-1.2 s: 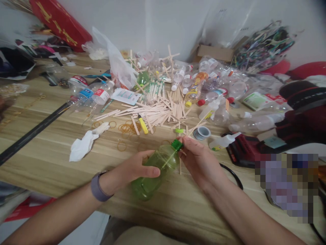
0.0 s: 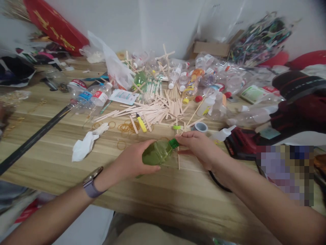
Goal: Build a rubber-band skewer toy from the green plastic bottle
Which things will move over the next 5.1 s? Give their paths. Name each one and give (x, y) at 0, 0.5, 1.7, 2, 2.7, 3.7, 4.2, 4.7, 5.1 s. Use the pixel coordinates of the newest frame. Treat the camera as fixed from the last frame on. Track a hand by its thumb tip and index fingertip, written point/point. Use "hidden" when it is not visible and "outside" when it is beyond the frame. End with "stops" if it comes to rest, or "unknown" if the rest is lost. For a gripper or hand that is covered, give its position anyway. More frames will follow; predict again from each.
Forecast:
green plastic bottle: (154, 154) (156, 149) (156, 193) (155, 193) (142, 195) (141, 200) (139, 201) (140, 191) (138, 188)
thin bamboo skewer: (193, 118) hidden (183, 154) (179, 153) (159, 149) (154, 150) (153, 151) (151, 152) (149, 154)
left hand: (160, 167)/(158, 142) (159, 163)/(159, 135) (166, 193)/(170, 180) (158, 184)/(157, 162) (165, 132)/(165, 140) (156, 136)/(158, 144) (156, 137)/(154, 147) (157, 133)/(156, 141) (155, 132)/(154, 139)

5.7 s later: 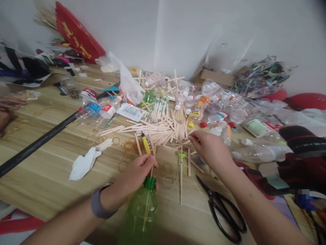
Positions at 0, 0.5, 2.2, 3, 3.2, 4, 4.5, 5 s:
green plastic bottle: (141, 218) (141, 207) (134, 224) (134, 224) (134, 225) (134, 225) (133, 217) (129, 212)
thin bamboo skewer: (150, 185) (149, 176) (147, 172) (146, 174) (146, 174) (145, 174) (143, 169) (140, 164)
thin bamboo skewer: hidden hidden (179, 235) (178, 235) (178, 229) (192, 197) (180, 194) (176, 195)
left hand: (158, 158)/(157, 166) (156, 154)/(154, 163) (149, 153)/(152, 161) (148, 153)/(151, 161) (148, 154)/(151, 161) (147, 154)/(150, 162) (147, 151)/(148, 160) (144, 149)/(148, 165)
right hand: (190, 136)/(190, 140) (176, 120)/(179, 118) (163, 235)/(159, 238) (161, 232)/(160, 238) (161, 226)/(161, 236) (159, 204)/(162, 216) (158, 200)/(160, 209) (158, 204)/(160, 212)

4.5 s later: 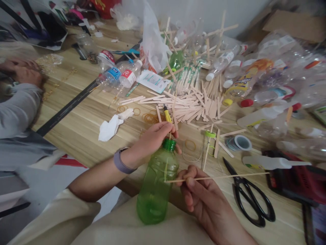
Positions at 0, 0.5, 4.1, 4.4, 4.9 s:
green plastic bottle: (158, 184) (157, 181) (158, 169) (158, 170) (160, 173)
thin bamboo skewer: (218, 178) (212, 178) hidden (308, 179) (240, 143)
blue-grey spool of thread: (238, 144) (238, 144) (238, 144) (238, 144) (254, 138)
left hand: (175, 125)/(175, 134) (175, 121)/(177, 139) (178, 161)/(178, 132) (177, 163)/(176, 132) (178, 161)/(174, 141)

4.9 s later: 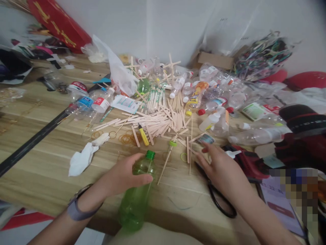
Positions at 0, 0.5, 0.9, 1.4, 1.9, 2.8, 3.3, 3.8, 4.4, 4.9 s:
green plastic bottle: (138, 193) (136, 196) (132, 195) (139, 194) (142, 191) (130, 166) (125, 180) (118, 205) (139, 202) (143, 187)
popsicle-stick propeller on a shaft with green cap: (172, 144) (171, 142) (187, 125) (232, 108) (160, 142) (127, 122) (130, 128) (139, 142) (156, 136) (159, 141)
thin pale string: (178, 206) (178, 206) (165, 148) (173, 155) hidden hidden (150, 180) hidden hidden hidden
left hand: (152, 175)/(149, 157) (153, 178)/(151, 162) (149, 185)/(150, 158) (153, 203)/(158, 163) (157, 200)/(161, 151) (130, 144)/(131, 132) (117, 155)/(139, 142) (111, 166)/(145, 159) (142, 166)/(163, 166) (146, 153)/(165, 156)
right hand: (194, 154)/(194, 152) (164, 143)/(168, 155) (177, 130)/(180, 137) (204, 117)/(201, 125) (162, 161)/(160, 156) unknown

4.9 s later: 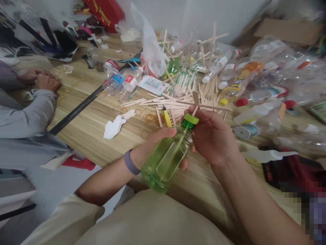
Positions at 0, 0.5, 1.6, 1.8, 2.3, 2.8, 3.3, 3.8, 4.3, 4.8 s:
green plastic bottle: (167, 159) (168, 156) (169, 156) (169, 156) (169, 155) (170, 157) (170, 166) (171, 160) (171, 155) (173, 158)
popsicle-stick propeller on a shaft with green cap: (191, 119) (196, 117) (192, 122) (191, 122) (192, 122) (193, 120) (197, 128) (195, 126) (189, 120) (194, 123)
left hand: (174, 129)/(193, 137) (173, 125)/(193, 141) (174, 124)/(194, 137) (174, 124)/(193, 138) (173, 124)/(192, 137) (175, 129)/(194, 136) (178, 146)/(198, 139) (195, 157)/(190, 126) (192, 144)/(186, 125) (194, 149)/(189, 127)
right hand: (196, 108)/(191, 109) (198, 103)/(198, 108) (194, 112)/(193, 115) (193, 113)/(191, 117) (195, 112)/(193, 115) (196, 112)/(190, 112) (208, 121)/(188, 118) (200, 122)/(195, 122) (209, 128)/(206, 128) (206, 125)/(183, 121)

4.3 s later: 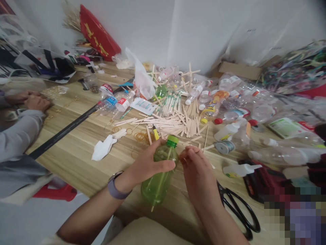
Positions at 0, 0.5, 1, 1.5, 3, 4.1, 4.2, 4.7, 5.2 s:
green plastic bottle: (159, 174) (161, 178) (158, 185) (168, 183) (166, 181) (152, 162) (150, 163) (147, 157) (156, 154)
popsicle-stick propeller on a shaft with green cap: (173, 140) (176, 143) (181, 148) (186, 147) (185, 150) (163, 124) (162, 124) (156, 121) (150, 121)
left hand: (177, 163)/(172, 144) (178, 167)/(175, 146) (179, 166)/(182, 156) (184, 172)/(187, 159) (184, 173)/(184, 175) (146, 137)/(171, 144) (145, 137)/(170, 143) (141, 133)/(164, 140) (153, 138)/(166, 147)
right hand: (189, 148)/(187, 148) (184, 145)/(168, 141) (186, 144)/(166, 143) (183, 141)/(174, 144) (177, 145)/(171, 150) (161, 177)/(157, 165) (160, 177)/(157, 179) (186, 178)/(181, 181) (164, 188)/(168, 196)

